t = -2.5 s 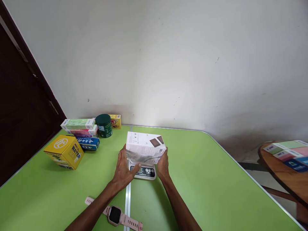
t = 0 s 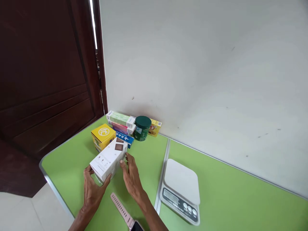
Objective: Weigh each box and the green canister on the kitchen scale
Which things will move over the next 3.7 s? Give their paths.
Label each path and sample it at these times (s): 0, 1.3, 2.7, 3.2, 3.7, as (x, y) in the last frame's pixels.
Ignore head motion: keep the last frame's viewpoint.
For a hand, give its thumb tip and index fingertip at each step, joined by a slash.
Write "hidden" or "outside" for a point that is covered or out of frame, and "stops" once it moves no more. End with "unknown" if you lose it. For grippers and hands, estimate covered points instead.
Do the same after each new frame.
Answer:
white product box: (109, 160) (114, 155) stops
yellow WATER box: (103, 137) (103, 137) (75, 168) (71, 172) (180, 187)
left hand: (109, 174)/(93, 164) (99, 144)/(85, 136) (81, 180)/(65, 165) unknown

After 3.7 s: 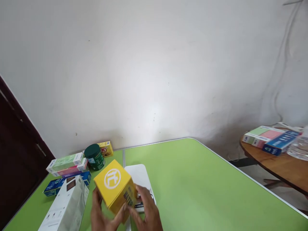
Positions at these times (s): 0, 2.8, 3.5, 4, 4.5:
yellow WATER box: (116, 188) (118, 159) (118, 159) (118, 159) (126, 163)
white kitchen scale: (140, 183) (146, 182) (142, 195) (141, 195) (140, 193)
left hand: (120, 201)/(102, 180) (128, 163)/(127, 162) (124, 176)/(122, 172) (123, 173)/(123, 167) (123, 174)/(122, 169)
right hand: (131, 203)/(134, 185) (154, 158)/(145, 158) unknown

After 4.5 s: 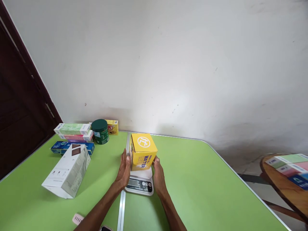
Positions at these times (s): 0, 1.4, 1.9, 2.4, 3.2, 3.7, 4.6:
white product box: (68, 171) (68, 171) (68, 171) (68, 171) (64, 179) (132, 155) (143, 155)
yellow WATER box: (143, 151) (183, 137) (177, 133) stops
left hand: (128, 156)/(125, 149) (182, 145)/(174, 133) (182, 151)/(172, 138) (107, 189)/(83, 162) (58, 197)/(42, 192) (119, 167)/(111, 146) (111, 156)/(116, 154)

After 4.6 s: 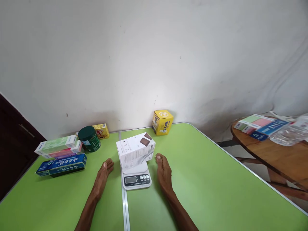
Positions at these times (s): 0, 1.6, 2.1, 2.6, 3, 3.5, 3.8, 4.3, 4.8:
white product box: (136, 151) (200, 136) (183, 122) (179, 119) stops
blue toothpaste box: (63, 166) (63, 166) (63, 166) (63, 166) (63, 166) (71, 165) (71, 166) (91, 161) (132, 160)
left hand: (105, 162)/(111, 158) (187, 142)/(183, 127) (167, 124)/(154, 115) (166, 129)/(156, 120) (155, 156)/(144, 139) (51, 169)/(32, 175) unknown
right hand: (159, 157)/(155, 156) (192, 142)/(217, 142) (180, 129)/(197, 125) (172, 129)/(184, 125) (171, 143)/(174, 142) (85, 172)/(90, 155) (72, 168)/(81, 151) (106, 162)/(110, 145) (148, 163)/(148, 148)

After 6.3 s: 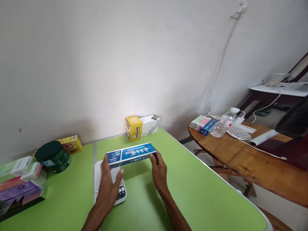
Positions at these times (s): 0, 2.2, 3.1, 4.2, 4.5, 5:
blue toothpaste box: (131, 155) (146, 141) stops
light green toothpaste box: (13, 168) (13, 168) (60, 162) (107, 172) stops
left hand: (120, 168)/(106, 154) outside (24, 188)/(25, 171) (78, 185)/(79, 178) (84, 185)/(81, 176) (93, 184)/(85, 171)

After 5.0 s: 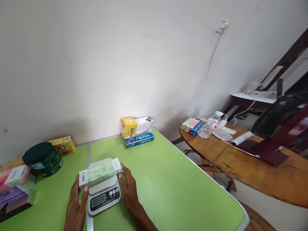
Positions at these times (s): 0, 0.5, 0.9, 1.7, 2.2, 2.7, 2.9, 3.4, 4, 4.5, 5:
light green toothpaste box: (100, 172) (140, 138) (141, 134) (140, 136) (140, 136) (140, 136) (140, 136) (140, 136) (140, 136) (140, 136) hidden
pink toothpaste box: (10, 176) (10, 176) (10, 176) (10, 176) outside (71, 169) (97, 172) (101, 174) (101, 174) (105, 170) (142, 132)
left hand: (86, 186)/(79, 173) (137, 146)/(127, 136) (138, 145)/(129, 135) outside outside (41, 192)/(36, 180) (78, 187)/(72, 177) (69, 186)/(73, 178) (71, 188)/(74, 181) (92, 186)/(83, 173) (137, 141)/(128, 131)
right hand: (122, 174)/(119, 163) (154, 134)/(152, 132) (150, 132)/(150, 130) (49, 199)/(54, 181) outside/(28, 170) (86, 179)/(97, 160) (112, 177)/(116, 164) (128, 168)/(126, 164) (127, 168)/(124, 163) (127, 171)/(125, 160) (156, 129)/(153, 127)

